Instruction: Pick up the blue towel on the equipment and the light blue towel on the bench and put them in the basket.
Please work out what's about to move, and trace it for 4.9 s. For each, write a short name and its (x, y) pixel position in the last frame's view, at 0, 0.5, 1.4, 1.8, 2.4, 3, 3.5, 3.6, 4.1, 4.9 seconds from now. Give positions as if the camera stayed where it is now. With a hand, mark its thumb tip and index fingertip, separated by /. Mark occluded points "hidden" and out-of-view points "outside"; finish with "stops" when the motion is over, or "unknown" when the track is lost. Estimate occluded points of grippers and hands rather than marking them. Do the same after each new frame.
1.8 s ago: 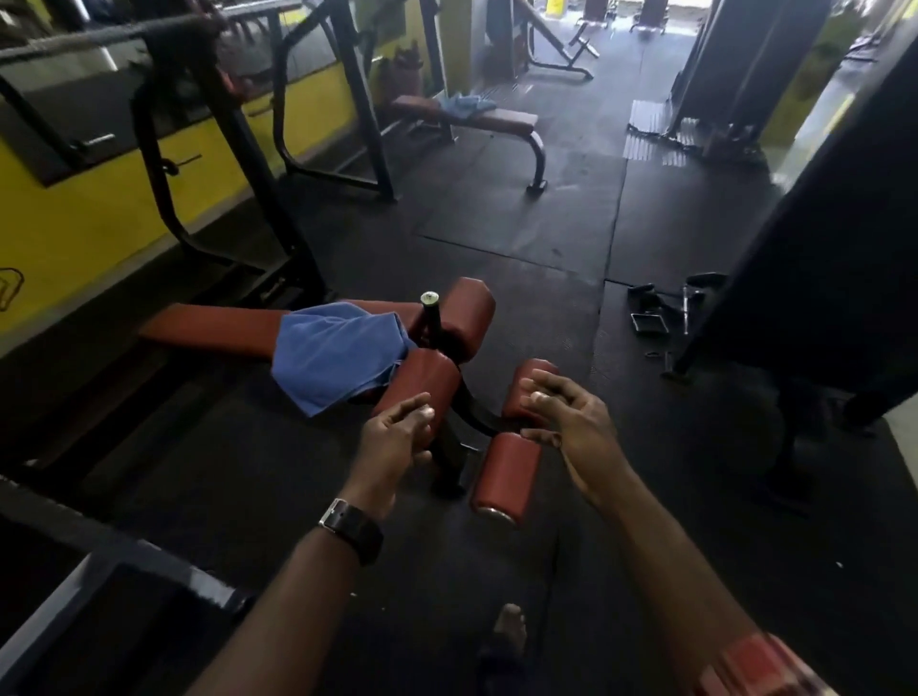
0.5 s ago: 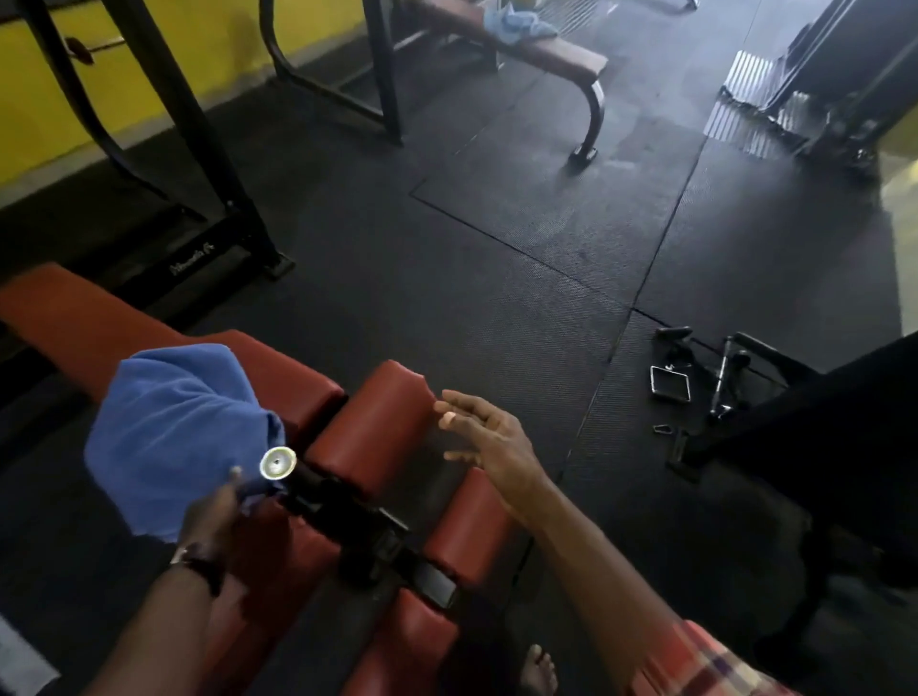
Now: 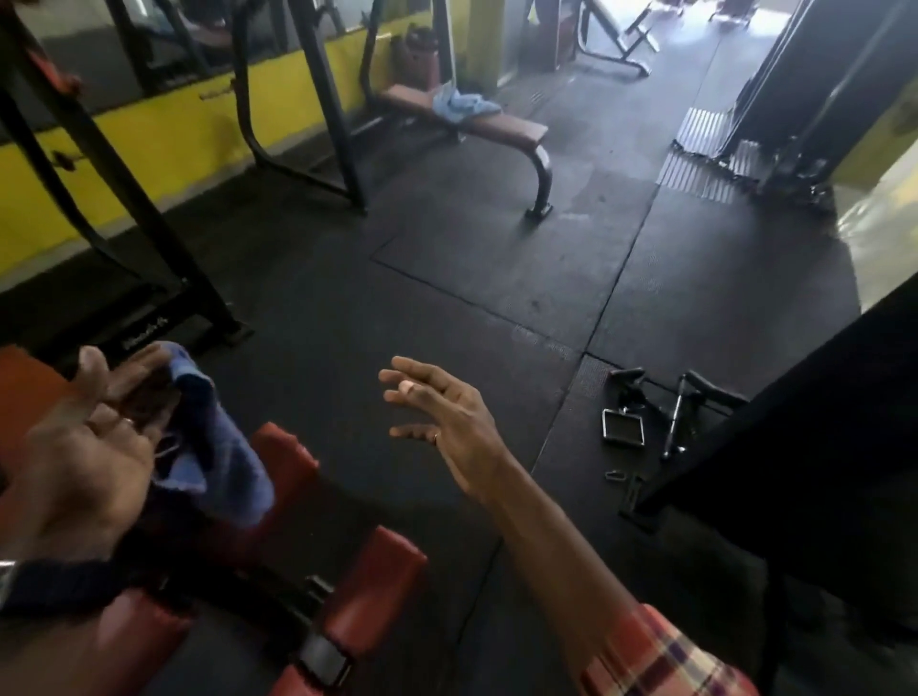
blue towel: (240, 399) (495, 306) (510, 89) (459, 51) (430, 28) (419, 34) (417, 53) (416, 56) (418, 54) (396, 26)
light blue towel: (462, 103) (462, 103) (462, 103) (462, 103) (462, 103) (462, 103) (460, 103) (462, 109) (458, 101) (382, 55)
right hand: (404, 389)/(396, 367) (483, 254)/(487, 216) (515, 45)/(511, 40) (460, 6)/(456, 2) (456, 5)/outside (444, 28)/(443, 27) (456, 77)/(456, 82) (456, 83)/(456, 88) (449, 66)/(449, 67) (391, 0)/(392, 4)

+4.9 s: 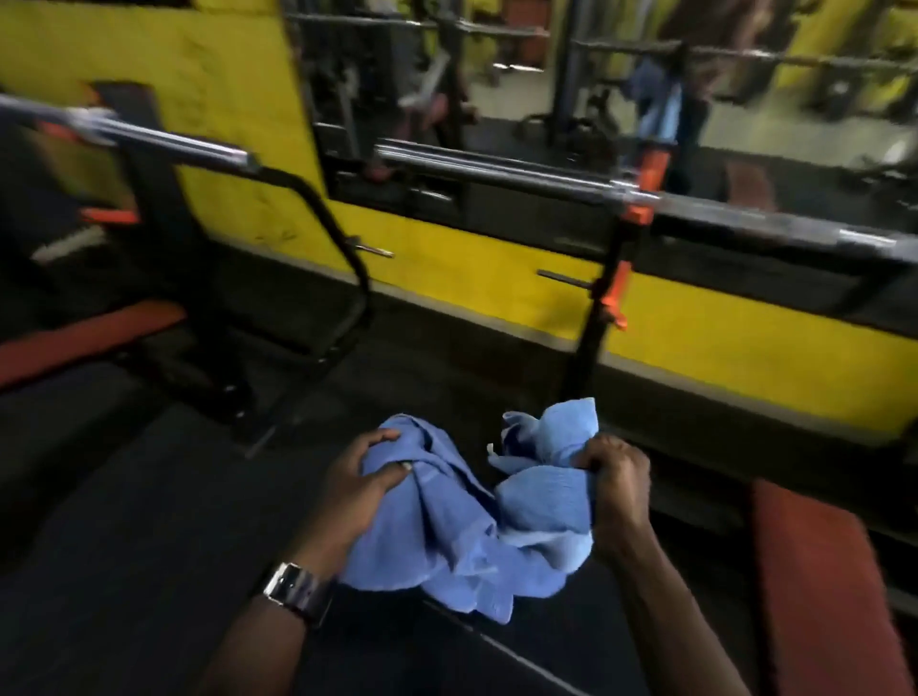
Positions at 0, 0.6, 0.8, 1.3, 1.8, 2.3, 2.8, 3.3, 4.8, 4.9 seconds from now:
blue towel: (427, 519) outside outside outside hidden hidden hidden outside outside outside
light blue towel: (548, 485) (27, 528) outside outside outside outside outside outside outside outside
left hand: (409, 465)/(407, 437) outside outside outside unknown
right hand: (578, 461)/(580, 467) outside outside outside outside unknown

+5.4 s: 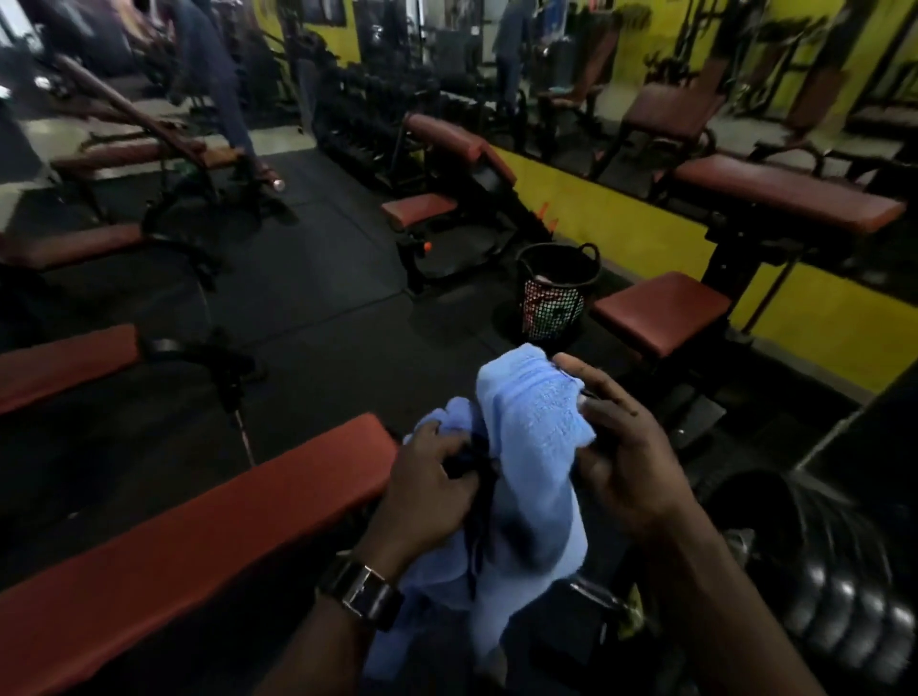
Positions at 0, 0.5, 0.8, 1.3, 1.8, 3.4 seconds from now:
blue towel: (438, 552) (454, 231) (468, 218) (498, 136) (547, 89) (549, 226)
light blue towel: (531, 466) (481, 276) (492, 230) (531, 143) (574, 84) (548, 249)
left hand: (489, 468)/(493, 466) (484, 237)/(485, 235) (490, 197)/(489, 195) (502, 105)/(504, 98) (544, 57)/(544, 51) (530, 227)/(533, 232)
right hand: (569, 406)/(551, 364) (483, 268)/(489, 242) (517, 209)/(514, 203) (546, 120)/(547, 119) (585, 58)/(590, 60) (550, 249)/(550, 252)

